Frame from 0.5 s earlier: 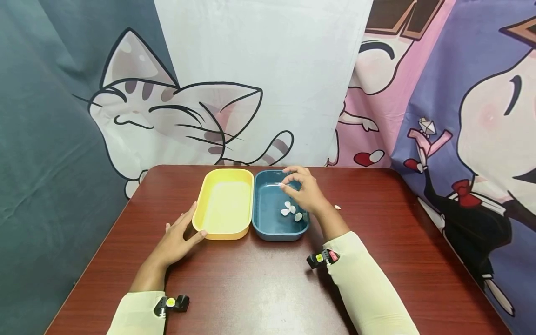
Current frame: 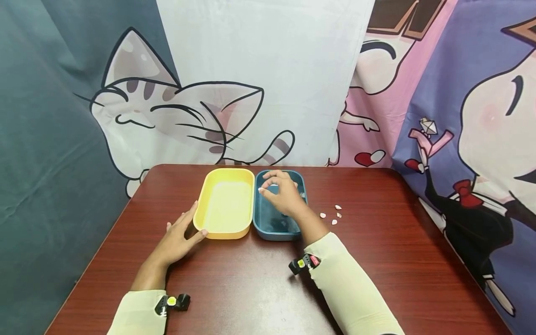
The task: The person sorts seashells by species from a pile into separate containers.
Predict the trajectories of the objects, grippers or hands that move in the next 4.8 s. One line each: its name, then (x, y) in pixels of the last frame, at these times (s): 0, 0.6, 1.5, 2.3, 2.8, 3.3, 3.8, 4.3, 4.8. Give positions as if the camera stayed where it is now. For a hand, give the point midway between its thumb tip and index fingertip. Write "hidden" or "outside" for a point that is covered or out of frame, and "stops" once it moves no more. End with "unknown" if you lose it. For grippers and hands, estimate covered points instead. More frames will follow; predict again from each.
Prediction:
small white seashell: (260, 190) (245, 193) (231, 220) stops
right hand: (260, 191) (243, 192) (262, 190) (289, 187) (309, 193) (317, 199) (324, 204) (324, 211) (322, 218)

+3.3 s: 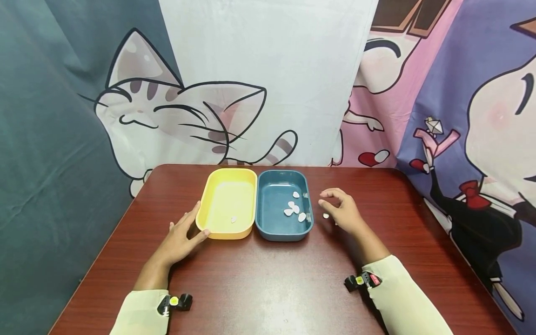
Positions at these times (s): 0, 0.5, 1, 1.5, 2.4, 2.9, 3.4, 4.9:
small white seashell: (326, 216) (326, 216) (326, 216) (326, 216) (325, 216) (323, 217) (324, 216) (290, 192)
right hand: (320, 199) (327, 204) (327, 211) (325, 219) (324, 218) (323, 219) (323, 217) (289, 194)

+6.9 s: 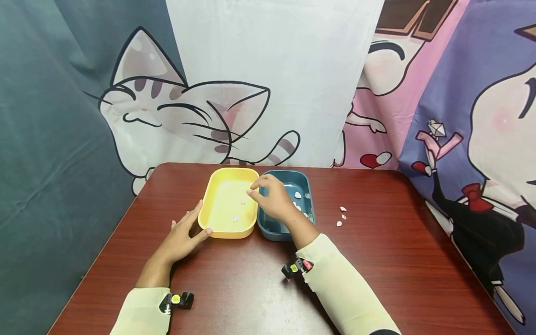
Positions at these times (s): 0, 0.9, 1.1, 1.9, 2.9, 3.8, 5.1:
right hand: (248, 192) (287, 187) (295, 188) (322, 194) (345, 204) (343, 210) (343, 209)

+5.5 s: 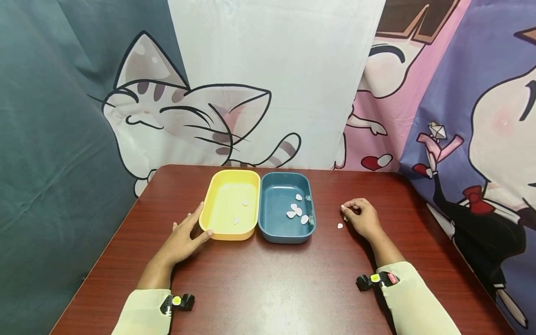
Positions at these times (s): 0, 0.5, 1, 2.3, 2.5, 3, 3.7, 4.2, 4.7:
small pale seashell: (343, 207) (338, 199) (324, 189) (258, 196) (253, 196) (249, 213) stops
right hand: (344, 208) (339, 200) (325, 191) (257, 197) (252, 198) (251, 196) (263, 195) (277, 195) (295, 193)

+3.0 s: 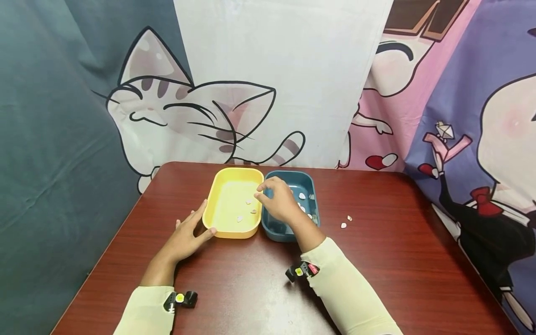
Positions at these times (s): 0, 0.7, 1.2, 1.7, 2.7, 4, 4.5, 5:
right hand: (255, 194) (267, 194) (281, 194) (299, 192) (336, 201) (344, 218) (341, 224) (342, 227)

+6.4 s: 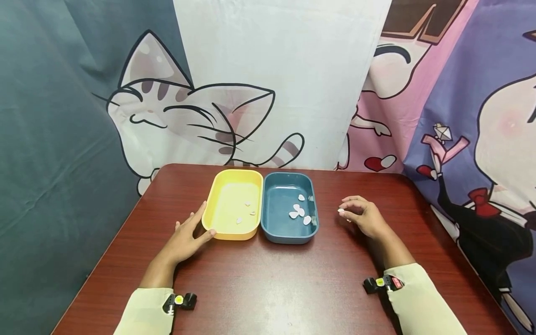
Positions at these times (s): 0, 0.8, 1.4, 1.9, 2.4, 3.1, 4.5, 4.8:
small white seashell: (341, 211) (321, 196) (288, 192) (265, 199) (253, 201) hidden hidden hidden
right hand: (340, 212) (320, 196) (287, 193) (263, 200) (250, 201) (256, 200) (306, 200) (316, 203)

